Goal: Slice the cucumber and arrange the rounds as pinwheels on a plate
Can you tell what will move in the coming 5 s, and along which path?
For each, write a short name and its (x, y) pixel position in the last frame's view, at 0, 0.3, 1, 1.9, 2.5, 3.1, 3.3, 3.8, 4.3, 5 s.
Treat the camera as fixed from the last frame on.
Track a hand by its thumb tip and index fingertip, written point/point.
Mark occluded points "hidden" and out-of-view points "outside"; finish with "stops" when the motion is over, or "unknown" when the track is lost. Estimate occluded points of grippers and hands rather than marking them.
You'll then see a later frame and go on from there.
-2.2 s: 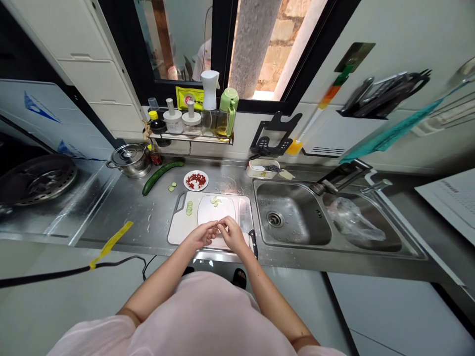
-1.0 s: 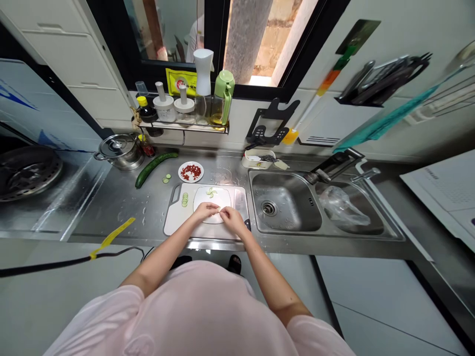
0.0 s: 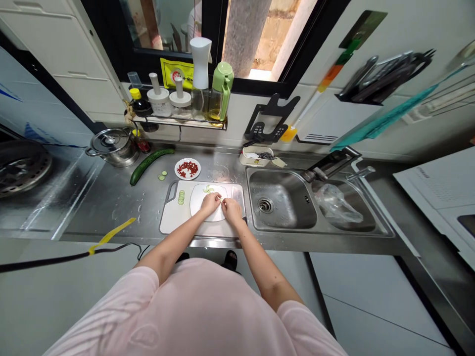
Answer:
left hand: (218, 201)/(222, 198) (220, 201)/(221, 200) (221, 200)/(221, 198) (220, 199)/(221, 197) (221, 200)/(221, 198) (220, 199)/(221, 197) (220, 200)/(221, 198) (222, 209)/(223, 206) (199, 218)/(199, 216) (179, 205)/(176, 203)
right hand: (223, 204)/(223, 204) (222, 204)/(221, 204) (223, 205)/(223, 205) (223, 205)/(223, 203) (223, 207)/(223, 204) (223, 205)/(224, 203) (223, 206)/(223, 204) (228, 205)/(227, 203) (229, 218)/(226, 215) (227, 219)/(224, 216)

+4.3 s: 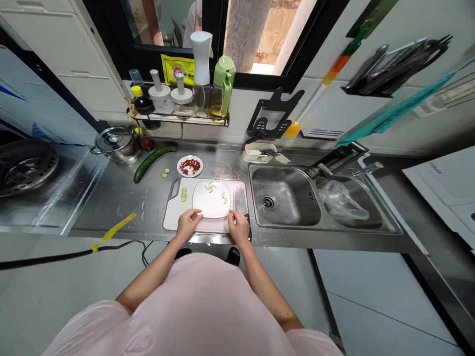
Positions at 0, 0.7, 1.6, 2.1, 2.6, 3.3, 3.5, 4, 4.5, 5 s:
thin cucumber slice: (183, 199) (183, 199) (183, 197) (195, 191) (203, 192) (207, 196) (207, 198) (207, 195) stops
left hand: (201, 215)/(201, 213) (182, 202)/(179, 200) (183, 200)/(182, 199) (193, 191)/(190, 189) (202, 196)/(199, 192) (198, 193)/(209, 210) (197, 190)/(208, 209) (205, 196)/(206, 199) (206, 198)/(202, 190) (206, 196)/(200, 187)
right hand: (231, 214)/(228, 212) (229, 215)/(226, 213) (231, 217)/(228, 214) (225, 205)/(223, 202) (208, 194)/(207, 191) (212, 193)/(212, 195) stops

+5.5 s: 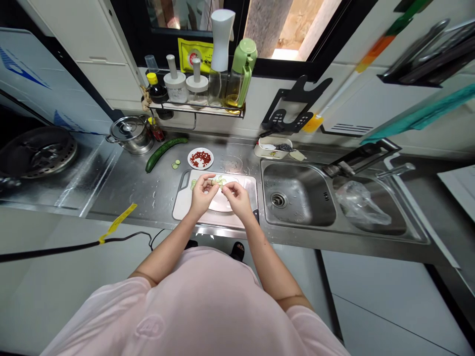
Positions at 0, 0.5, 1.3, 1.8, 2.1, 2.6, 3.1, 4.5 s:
thin cucumber slice: (220, 183) (226, 182) (233, 190) stops
left hand: (219, 186)/(215, 176) (222, 185)/(221, 180) (229, 192)/(230, 191) (230, 192)/(231, 192) (230, 192)/(231, 191) (229, 191)/(232, 190) (230, 195)/(234, 194) (228, 195)/(234, 193)
right hand: (224, 187)/(224, 190) (230, 185)/(232, 187) (237, 190)/(239, 192) (238, 190)/(239, 191) (239, 190)/(238, 190) (242, 187)/(242, 188) (240, 191)/(242, 192) (242, 191)/(242, 192)

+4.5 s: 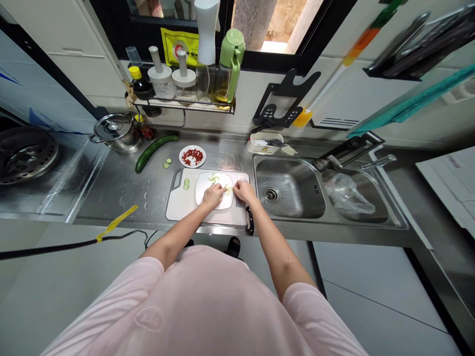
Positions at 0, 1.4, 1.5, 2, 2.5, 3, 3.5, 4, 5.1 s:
thin cucumber slice: (186, 186) (182, 189) (182, 189) (182, 186) (201, 188) (207, 191) (209, 191) (211, 189) (213, 189)
left hand: (221, 192)/(227, 190) (186, 189)/(182, 187) (186, 188)/(183, 187) (187, 187)/(185, 186) (201, 188)/(199, 182) (203, 188)/(202, 185) (206, 186)/(210, 197) (210, 191)/(210, 189) (213, 192)/(210, 187)
right hand: (235, 188)/(235, 189) (237, 198)/(234, 199) (236, 198)/(234, 199) (234, 199)/(232, 199) (215, 190)/(212, 189) (212, 190)/(210, 192) (214, 191)/(212, 193) (216, 191)/(214, 194) (215, 192)/(215, 195)

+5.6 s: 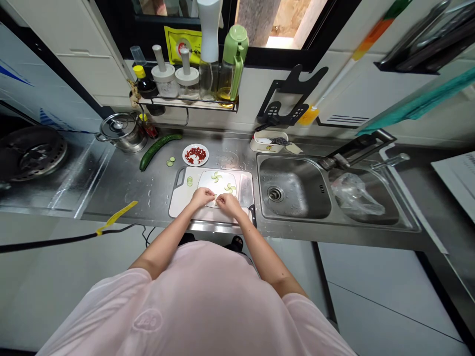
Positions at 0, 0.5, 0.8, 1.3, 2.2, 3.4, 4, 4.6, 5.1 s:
left hand: (214, 199)/(214, 197) (213, 198)/(213, 196) (214, 197)/(213, 196) (213, 198)/(214, 197) (213, 198)/(214, 197) (214, 197)/(214, 197) (192, 191)/(192, 190) (190, 184)/(185, 183) (190, 184)/(188, 183)
right hand: (218, 201)/(218, 204) (217, 201)/(217, 201) (217, 202)/(216, 201) (217, 202)/(214, 202) (216, 202)/(214, 202) (217, 201)/(216, 200) (234, 205)/(231, 202) stops

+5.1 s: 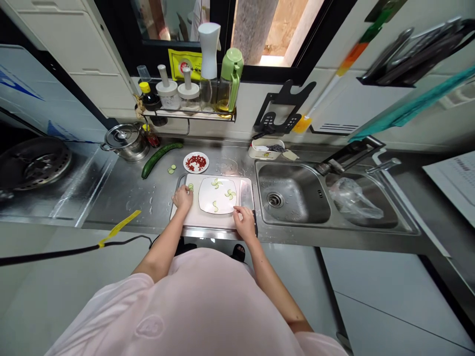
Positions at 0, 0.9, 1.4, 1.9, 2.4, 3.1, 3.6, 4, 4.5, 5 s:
thin cucumber slice: (189, 189) (211, 181) (216, 180) (221, 180) (220, 180) (218, 182) (218, 184) (218, 191) (216, 203) (216, 205)
left hand: (191, 191)/(189, 190) (210, 181)/(207, 178) (218, 186)/(214, 179) (216, 184)/(223, 198) (216, 181)/(218, 186) (218, 186)/(213, 181) (218, 187)/(213, 177) (216, 193)/(213, 191) (214, 205)/(213, 204) (213, 205)/(213, 205)
right hand: (236, 212)/(232, 209) (233, 193)/(229, 190) (221, 183)/(219, 186) (229, 175)/(227, 179) (225, 181)/(223, 186) (222, 185)/(222, 190) (222, 186)/(222, 188) (224, 191)/(221, 192) (221, 201)/(218, 203) (220, 203)/(218, 205)

